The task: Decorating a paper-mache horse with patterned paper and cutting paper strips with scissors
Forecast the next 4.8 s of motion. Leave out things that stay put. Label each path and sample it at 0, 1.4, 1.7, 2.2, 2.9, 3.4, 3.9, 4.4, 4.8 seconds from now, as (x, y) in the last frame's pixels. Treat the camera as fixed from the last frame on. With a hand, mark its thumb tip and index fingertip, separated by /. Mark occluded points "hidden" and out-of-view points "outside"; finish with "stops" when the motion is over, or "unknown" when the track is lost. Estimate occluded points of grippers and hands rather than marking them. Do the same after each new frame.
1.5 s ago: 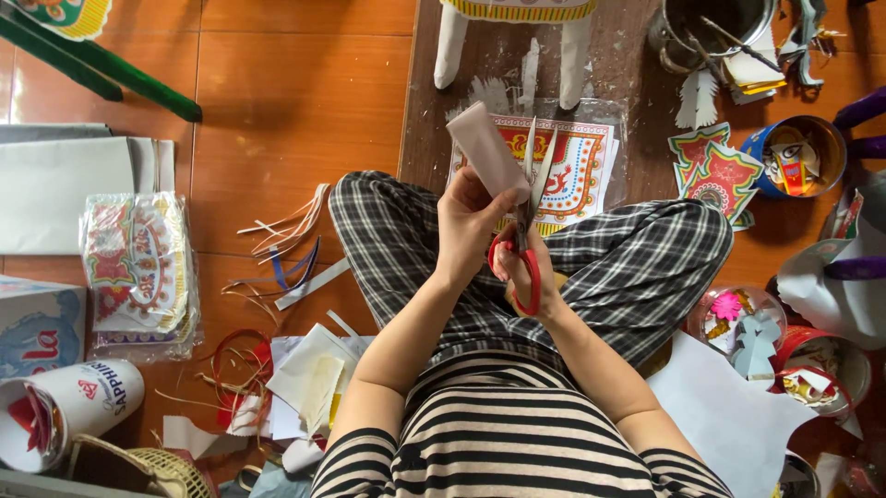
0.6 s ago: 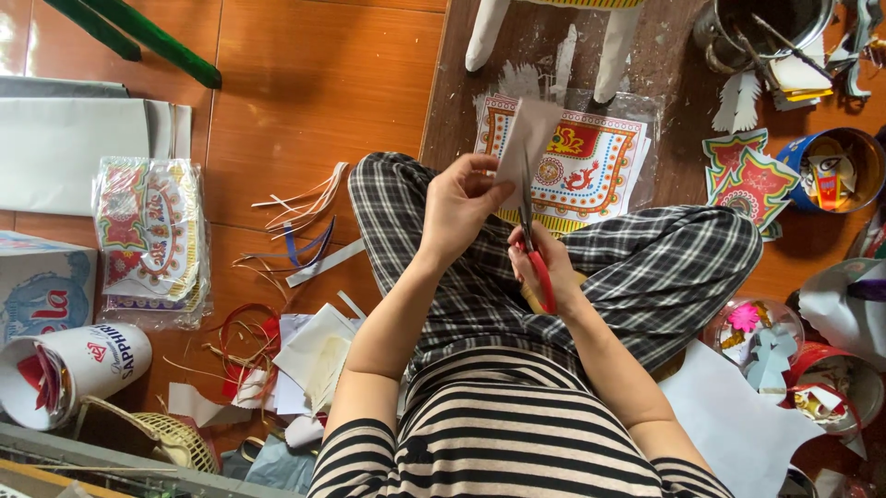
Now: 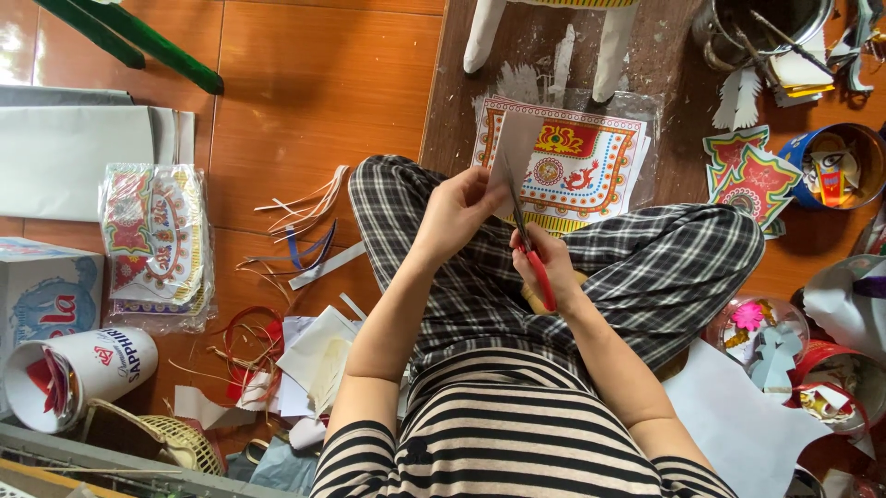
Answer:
red-handled scissors: (525, 235) (524, 224) (525, 229) (518, 230) (527, 224) (534, 218) (547, 214) (565, 225) (578, 228)
folded white paper piece: (512, 160) (512, 174) (518, 178) (504, 185) (505, 202) (521, 198) (536, 194) (519, 177) (541, 186)
left hand: (505, 192)/(503, 182) (509, 165)/(500, 169) (509, 164)/(501, 172) (511, 164)/(505, 167) (516, 180)/(513, 179) (531, 172)/(525, 172) (544, 161)/(540, 164) (544, 172)/(545, 171) (551, 179)/(551, 174)
right hand: (515, 251)/(512, 247) (505, 238)/(501, 233) (503, 237)/(500, 240) (501, 241)/(493, 230) (510, 242)/(506, 237) (520, 236)/(516, 226) (529, 227)/(530, 222) (553, 243)/(558, 234) (567, 244)/(571, 237)

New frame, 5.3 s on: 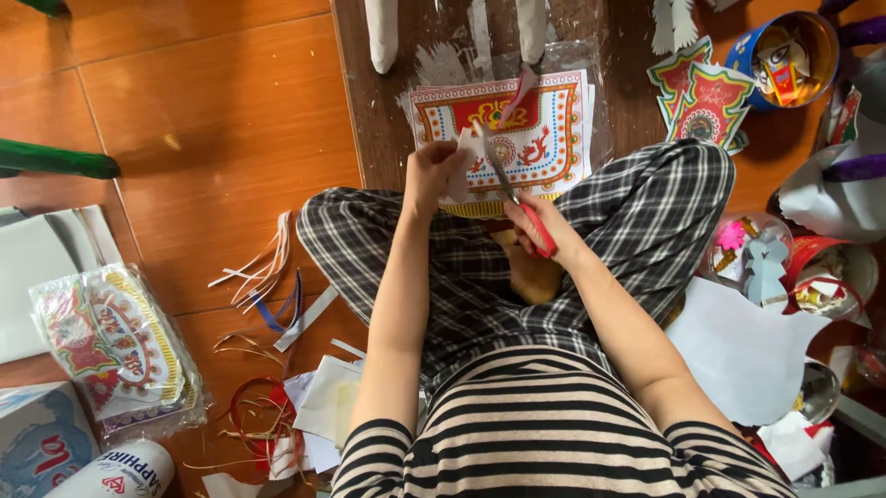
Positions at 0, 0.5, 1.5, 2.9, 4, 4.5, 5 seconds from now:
red-handled scissors: (512, 198) (500, 216) stops
folded white paper piece: (465, 160) (461, 165) (463, 181) (472, 188) stops
left hand: (468, 156)/(463, 150) (467, 159)/(454, 144) (476, 173)/(466, 161) (481, 176)/(466, 163) (482, 174)/(466, 163) (478, 175)/(464, 159) (474, 182)/(462, 163)
right hand: (506, 205)/(512, 212) (486, 225)/(485, 217) (480, 225)/(484, 228) (495, 233)/(486, 226) (484, 225)/(484, 229) (487, 231)/(476, 223) (491, 228)/(482, 228)

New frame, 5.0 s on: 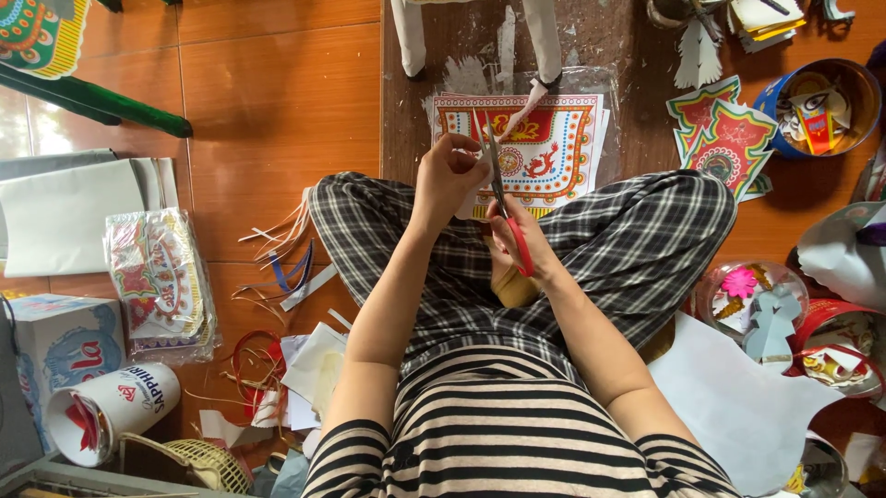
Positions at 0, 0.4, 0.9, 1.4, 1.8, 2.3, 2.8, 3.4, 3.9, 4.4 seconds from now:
folded white paper piece: (478, 174) (480, 172) (485, 167) (486, 168) (482, 162) (480, 166) (484, 165) stops

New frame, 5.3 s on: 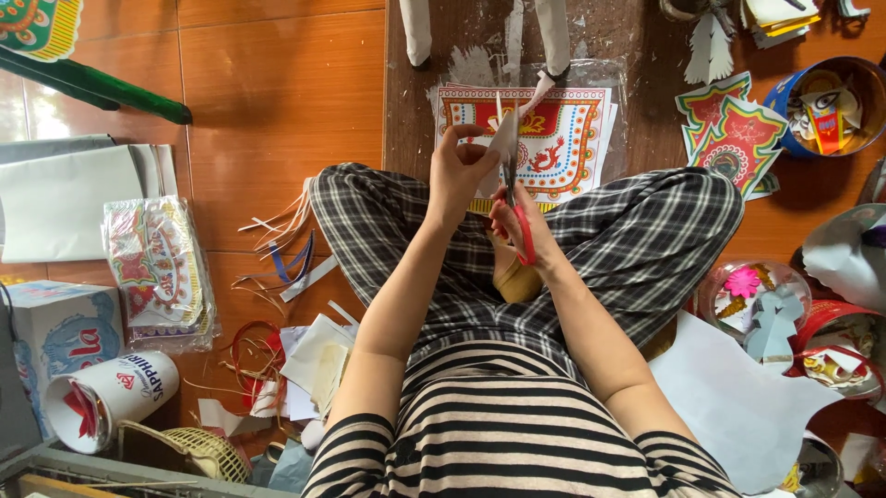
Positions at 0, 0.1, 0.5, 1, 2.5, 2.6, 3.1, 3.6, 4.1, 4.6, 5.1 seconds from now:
folded white paper piece: (500, 149) (498, 149) (501, 150) (497, 148) (497, 127) (497, 127) (492, 118) (491, 122) (494, 122) (487, 118) (485, 119)
left hand: (498, 157)/(483, 132) (498, 156)/(482, 132) (503, 161)/(488, 137) (494, 161)/(483, 133) (489, 149)/(486, 153) (490, 149)/(486, 153) (487, 143)/(484, 145) (486, 145)/(482, 150) (489, 148)/(486, 151) (484, 148)/(480, 150) (480, 147)/(477, 148)

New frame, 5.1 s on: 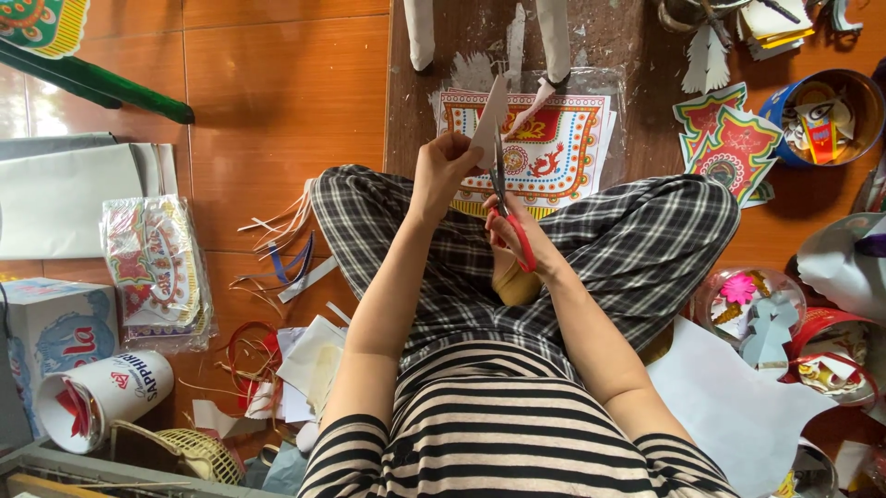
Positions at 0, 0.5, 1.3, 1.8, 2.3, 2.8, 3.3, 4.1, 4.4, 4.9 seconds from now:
left hand: (484, 151)/(480, 151) (487, 159)/(482, 158) (493, 164)/(484, 140) (494, 155)/(476, 133) (500, 158)/(482, 139) (493, 150)/(489, 152) (494, 156)/(487, 159) (494, 162)/(485, 162) (499, 154)/(493, 158) (506, 156)/(501, 162)

